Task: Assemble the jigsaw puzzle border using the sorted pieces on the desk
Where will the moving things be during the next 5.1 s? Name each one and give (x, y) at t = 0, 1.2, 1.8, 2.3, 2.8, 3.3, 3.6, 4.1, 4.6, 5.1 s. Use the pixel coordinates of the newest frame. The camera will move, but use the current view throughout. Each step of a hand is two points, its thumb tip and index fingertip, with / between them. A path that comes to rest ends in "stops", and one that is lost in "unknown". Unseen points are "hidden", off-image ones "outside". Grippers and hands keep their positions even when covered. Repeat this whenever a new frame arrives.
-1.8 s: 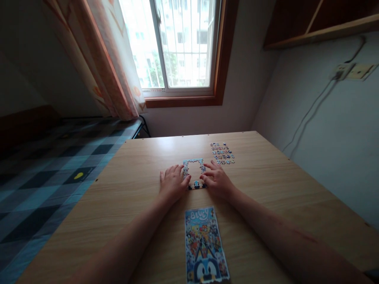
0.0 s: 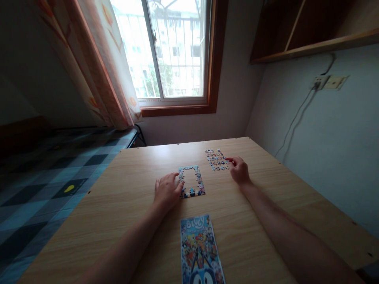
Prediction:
small dark jigsaw piece: (219, 151) (219, 151) (218, 150) (231, 150) (230, 151) (230, 151) (230, 152) (230, 151) (224, 153) (201, 165)
right hand: (231, 162)/(225, 161) (231, 153)/(226, 153) (221, 149)/(220, 151) (229, 151)/(228, 152) (229, 152)/(230, 150) (229, 152)/(230, 152) (229, 152)/(230, 153) (229, 153)/(229, 153) (227, 153)/(225, 151) (204, 165)/(205, 162)

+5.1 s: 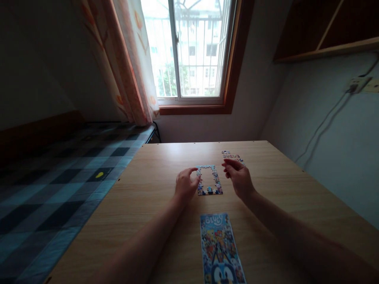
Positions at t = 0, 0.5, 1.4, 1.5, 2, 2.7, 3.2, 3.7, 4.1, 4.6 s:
small dark jigsaw piece: (223, 164) (211, 183) (212, 180) (211, 181) (210, 181) (203, 185) (203, 186) stops
left hand: (198, 177)/(198, 170) (198, 176)/(201, 172) (212, 185)/(211, 178) (211, 185)/(211, 179) (210, 183)/(211, 180) (200, 188)/(203, 185) (201, 189)/(203, 186) (203, 189)/(204, 186) (201, 182)/(202, 181) (202, 185)/(203, 182)
right hand: (224, 164)/(224, 161) (215, 184)/(211, 185) (215, 180)/(214, 178) (215, 180)/(214, 176) (218, 179)/(215, 170) (216, 181)/(211, 179) (213, 185)/(210, 184) (213, 187)/(209, 186) (213, 188)/(209, 187) (212, 190)/(208, 189)

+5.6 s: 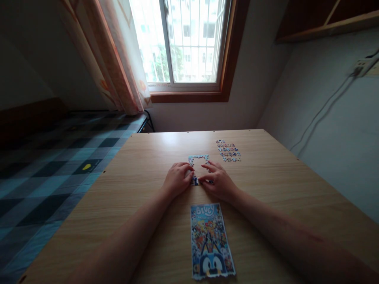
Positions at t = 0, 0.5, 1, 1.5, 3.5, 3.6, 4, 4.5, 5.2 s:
small multicolored jigsaw piece: (220, 141) (220, 141) (220, 141) (220, 141) hidden (244, 140) (252, 152) (253, 157) (211, 167)
left hand: (192, 173)/(194, 173) (192, 175)/(195, 172) (192, 172)/(194, 168) (193, 175)/(194, 166) stops
right hand: (202, 182)/(198, 181) (203, 182)/(198, 181) (210, 174)/(202, 167) (211, 175)/(202, 164) unknown

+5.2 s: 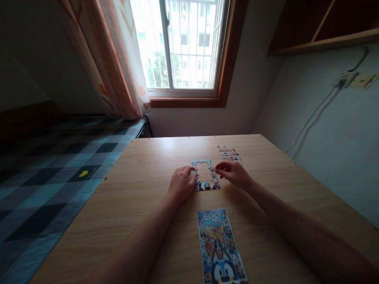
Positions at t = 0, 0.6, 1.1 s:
small multicolored jigsaw piece: (217, 171) (216, 172) (213, 178)
left hand: (194, 176)/(195, 170) (202, 176)/(203, 171) (208, 180)/(210, 177)
right hand: (215, 171)/(216, 171) (217, 176)/(215, 168) (215, 180)/(212, 174)

